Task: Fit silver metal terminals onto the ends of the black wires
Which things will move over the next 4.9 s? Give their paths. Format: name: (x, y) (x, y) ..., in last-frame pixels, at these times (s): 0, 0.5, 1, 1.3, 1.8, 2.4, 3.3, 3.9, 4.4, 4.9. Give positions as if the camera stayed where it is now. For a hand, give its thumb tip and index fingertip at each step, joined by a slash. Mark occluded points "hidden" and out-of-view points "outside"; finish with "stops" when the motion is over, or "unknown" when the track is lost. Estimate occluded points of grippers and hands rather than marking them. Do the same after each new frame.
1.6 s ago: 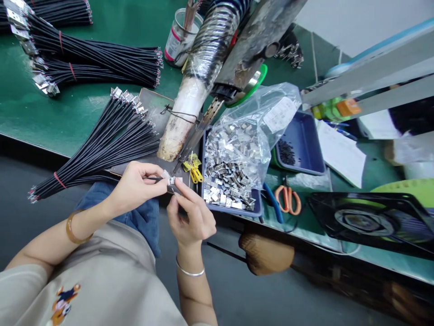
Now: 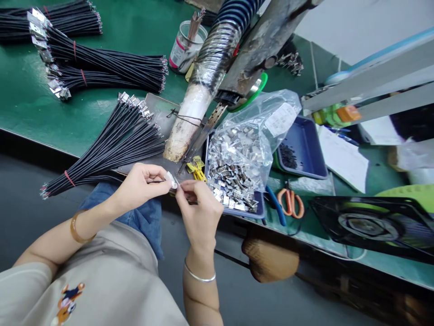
silver metal terminal: (176, 185) (183, 182) (183, 179) (180, 176) (181, 177) (182, 178) (182, 178) (177, 195) (180, 183) (179, 176)
left hand: (176, 189)/(173, 190) (178, 185)/(176, 189) (175, 182)/(177, 186) (175, 178)/(178, 181) (175, 178)/(179, 183) (175, 180)/(177, 186) (174, 183)/(175, 187) (171, 198)/(172, 204) (175, 184)/(170, 192) (175, 178)/(174, 183)
right hand: (183, 186)/(180, 195) (185, 193)/(186, 195) (181, 189)/(182, 193) (181, 185)/(181, 189) (181, 182)/(181, 186) (181, 183)/(181, 189) (182, 184)/(182, 188) (182, 186)/(182, 190) (180, 190)/(181, 192) (181, 182)/(181, 186)

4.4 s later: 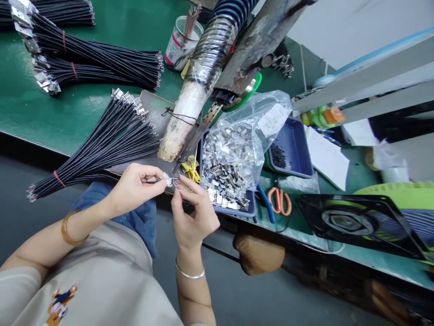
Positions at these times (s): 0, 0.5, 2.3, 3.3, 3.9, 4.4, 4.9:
silver metal terminal: (174, 183) (173, 177) (171, 201) hidden hidden hidden hidden
silver metal terminal: hidden hidden hidden (225, 181) (172, 184) stops
thin silver solder wire: (195, 167) hidden (241, 190) hidden hidden (185, 169) (184, 169)
left hand: (169, 185)/(164, 193) (169, 178)/(168, 184) (160, 202)/(160, 210) (156, 172)/(158, 175) (168, 189)/(168, 197) (167, 188)/(168, 194) (165, 191)/(164, 201)
right hand: (174, 190)/(175, 192) (175, 182)/(175, 186) (254, 219)/(248, 203) (222, 182)/(226, 191) (175, 191)/(172, 191) (173, 189)/(172, 190) (172, 192)/(169, 195)

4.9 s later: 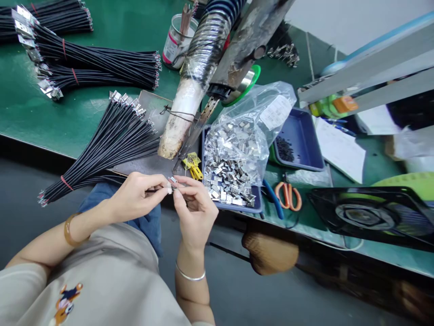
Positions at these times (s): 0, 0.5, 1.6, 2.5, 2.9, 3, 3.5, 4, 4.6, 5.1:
silver metal terminal: (173, 182) (174, 188) (176, 173) (176, 175) (176, 175) (176, 175) (176, 188) (173, 187) (176, 176) (177, 173)
thin silver solder wire: (186, 167) (192, 170) (188, 164) hidden hidden hidden (191, 164) (183, 171) (192, 160) hidden
left hand: (167, 188)/(166, 199) (172, 193)/(169, 195) (169, 176)/(171, 180) (169, 178)/(171, 183) (170, 179)/(172, 183) (170, 178)/(172, 181) (168, 186)/(172, 193) (171, 188)/(169, 196) (170, 178)/(168, 185) (170, 175)/(168, 181)
right hand: (175, 190)/(171, 192) (178, 195)/(177, 196) (177, 184)/(176, 191) (176, 183)/(175, 189) (177, 183)/(176, 186) (176, 183)/(176, 188) (182, 183)/(184, 188) (181, 187)/(178, 190) (176, 182)/(176, 186) (175, 182)/(176, 188)

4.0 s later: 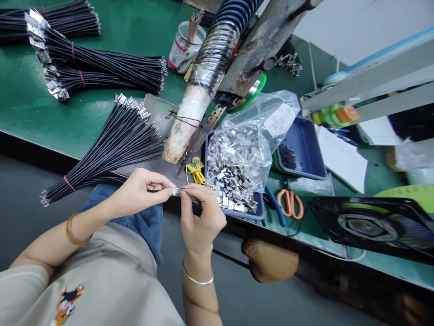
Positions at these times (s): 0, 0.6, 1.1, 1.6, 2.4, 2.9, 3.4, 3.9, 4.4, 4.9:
silver metal terminal: (176, 191) (180, 180) (180, 177) (180, 179) (178, 179) (180, 181) (171, 219) hidden hidden hidden
thin silver solder wire: (186, 175) (196, 165) hidden hidden hidden (193, 171) hidden hidden hidden hidden
left hand: (174, 192)/(171, 200) (174, 182)/(171, 188) (173, 179)/(171, 185) (172, 183)/(169, 190) (173, 183)/(174, 189) (174, 183)/(175, 189) (159, 216)/(165, 224) (156, 158)/(156, 162) (166, 183)/(168, 188) (168, 196)/(163, 204)
right hand: (184, 191)/(181, 194) (179, 186)/(179, 190) stops

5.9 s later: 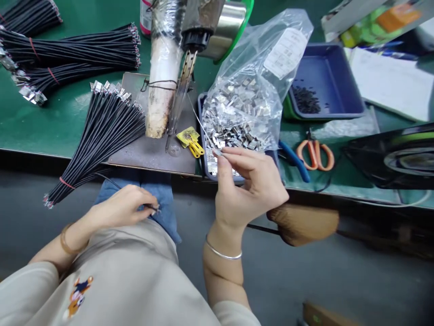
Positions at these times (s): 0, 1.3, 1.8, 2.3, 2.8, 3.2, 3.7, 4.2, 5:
fanned bundle of black wires with red band: (98, 139) (93, 147) (89, 143) (89, 142) stops
silver metal terminal: (217, 153) (213, 158) (207, 154) (179, 163) (169, 166) (166, 170) (170, 166) (174, 161) (168, 159)
thin silver solder wire: (201, 125) (201, 131) (197, 134) (187, 141) (177, 149) (177, 150) (178, 148) (178, 147) (179, 143)
left hand: (151, 208)/(153, 215) (136, 170)/(145, 169) (139, 164)/(146, 165) (156, 165)/(160, 172) (160, 166)/(162, 170) (160, 168)/(157, 175) (162, 175)/(163, 178) (163, 171)/(157, 175) (161, 157)/(162, 163)
right hand: (221, 156)/(218, 160) (220, 163)/(215, 168) (211, 160)/(209, 165) (183, 170)/(182, 171) (171, 175)/(170, 176) (170, 176)/(166, 177) (174, 170)/(173, 173) (177, 172)/(177, 172) (172, 165)/(168, 171)

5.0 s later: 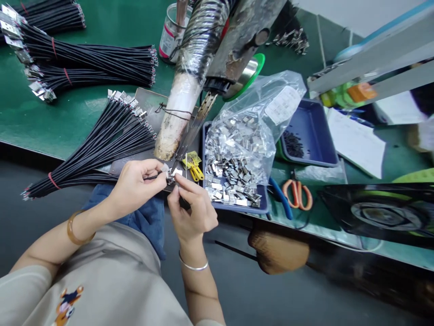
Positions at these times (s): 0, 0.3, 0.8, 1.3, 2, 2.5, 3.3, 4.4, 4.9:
thin silver solder wire: (186, 166) (183, 167) hidden hidden hidden hidden (194, 172) (188, 163) hidden
left hand: (165, 176)/(165, 182) (166, 177)/(165, 185) (164, 184)/(167, 189) (166, 178)/(167, 185) (166, 178)/(167, 186) (163, 190)/(169, 195) (164, 188)/(167, 195) (167, 178)/(164, 185) (165, 179)/(165, 186)
right hand: (175, 186)/(171, 192) (171, 187)/(168, 195) (176, 184)/(174, 186) (173, 183)/(173, 187) (171, 183)/(172, 186) (181, 183)/(181, 190) (180, 189)/(176, 188) (174, 186)/(175, 189) (173, 187)/(172, 194)

